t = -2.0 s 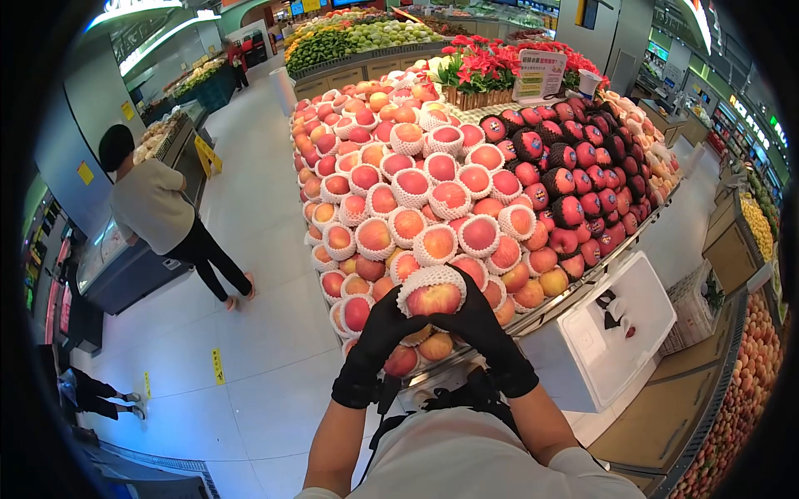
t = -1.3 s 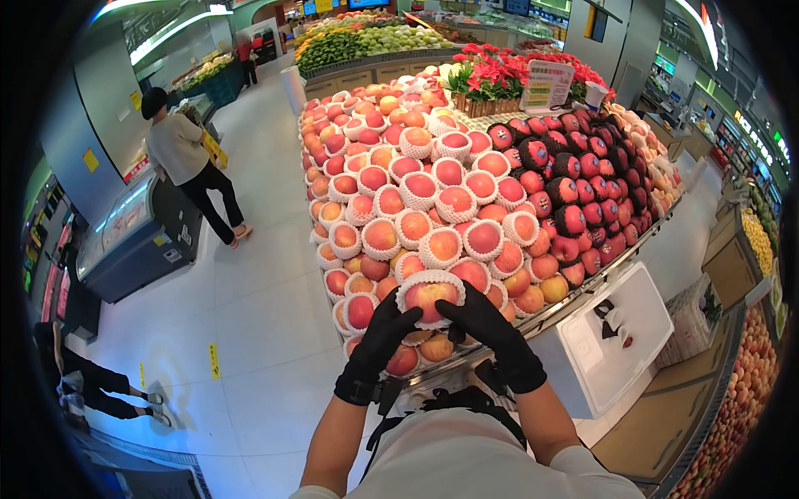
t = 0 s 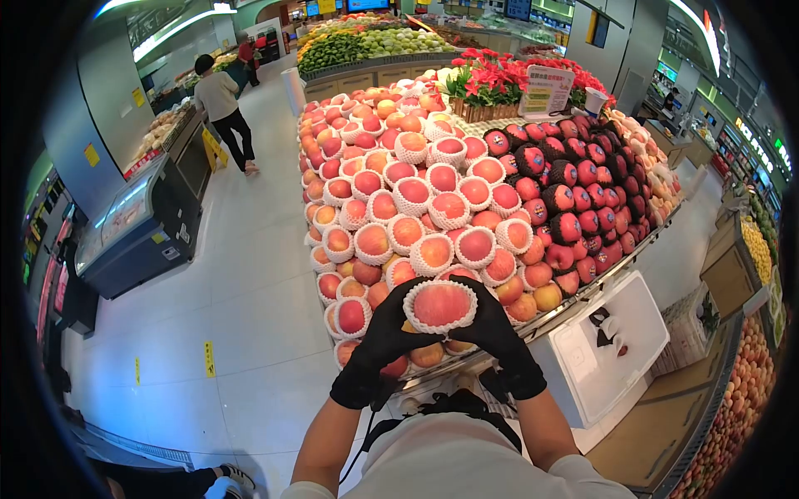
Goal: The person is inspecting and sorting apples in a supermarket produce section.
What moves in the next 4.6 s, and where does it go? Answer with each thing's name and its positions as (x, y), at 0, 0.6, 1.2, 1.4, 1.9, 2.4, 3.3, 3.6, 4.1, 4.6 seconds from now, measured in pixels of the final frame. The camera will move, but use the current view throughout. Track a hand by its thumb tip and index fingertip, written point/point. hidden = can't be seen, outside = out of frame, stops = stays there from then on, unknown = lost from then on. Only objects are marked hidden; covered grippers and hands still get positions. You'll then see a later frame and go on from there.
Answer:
red apple in white foam net: (439, 304) (440, 303) (432, 311) (432, 314) (429, 306) (445, 317) (498, 275) (487, 224) (494, 205) (492, 210)
left hand: (443, 336)/(431, 283) (438, 314)/(433, 283) (450, 340)/(447, 300) (448, 340)/(446, 304) (446, 337)/(430, 292) (455, 345)/(440, 295) (522, 292)/(503, 249) (507, 242)/(490, 201) (505, 220)/(496, 184) (504, 227)/(496, 187)
right hand: (443, 329)/(453, 280) (451, 310)/(451, 284) (457, 295)/(444, 294) (455, 295)/(444, 295) (442, 329)/(445, 281) (456, 342)/(458, 293) (515, 291)/(514, 248) (522, 276)/(518, 260) (520, 264)/(522, 247) (518, 263)/(519, 246)

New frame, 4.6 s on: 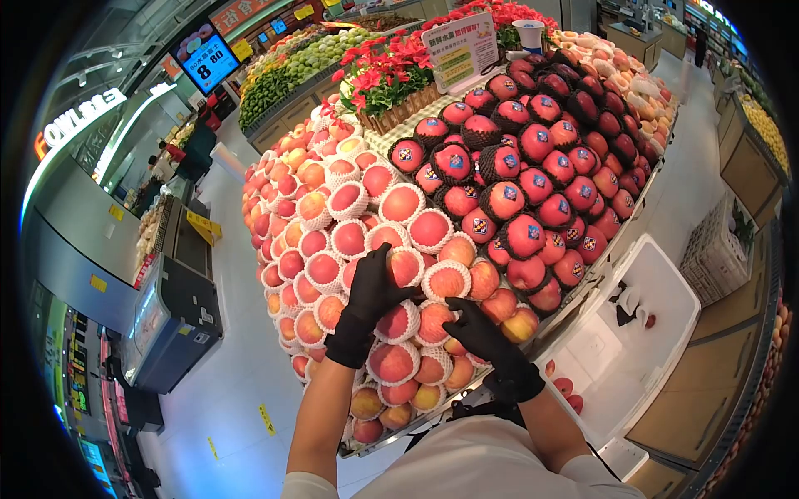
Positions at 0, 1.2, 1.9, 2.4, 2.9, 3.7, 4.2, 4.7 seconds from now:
left hand: (415, 291)/(390, 244) (329, 361)/(317, 347) (327, 412)/(317, 402) (334, 420)/(325, 407) (358, 421)/(352, 407) (453, 405)/(449, 392) (487, 402)/(487, 391) (512, 397)/(513, 385)
right hand: (444, 328)/(447, 301) (455, 335)/(443, 321) (442, 370)/(440, 359) (448, 385)/(446, 376) (483, 389)/(484, 383) (577, 384)/(572, 376) (603, 384)/(600, 375) (601, 364)/(596, 360)

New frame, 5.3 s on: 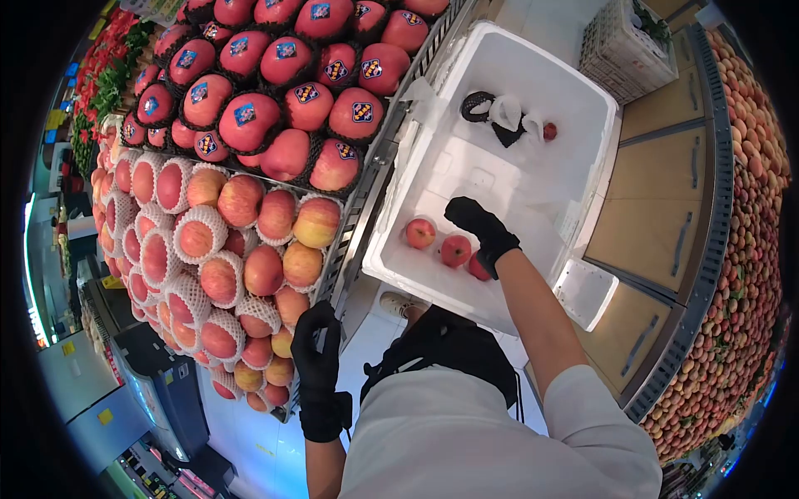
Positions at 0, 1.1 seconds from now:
right hand: (448, 215)/(445, 207) (417, 247)/(416, 216)

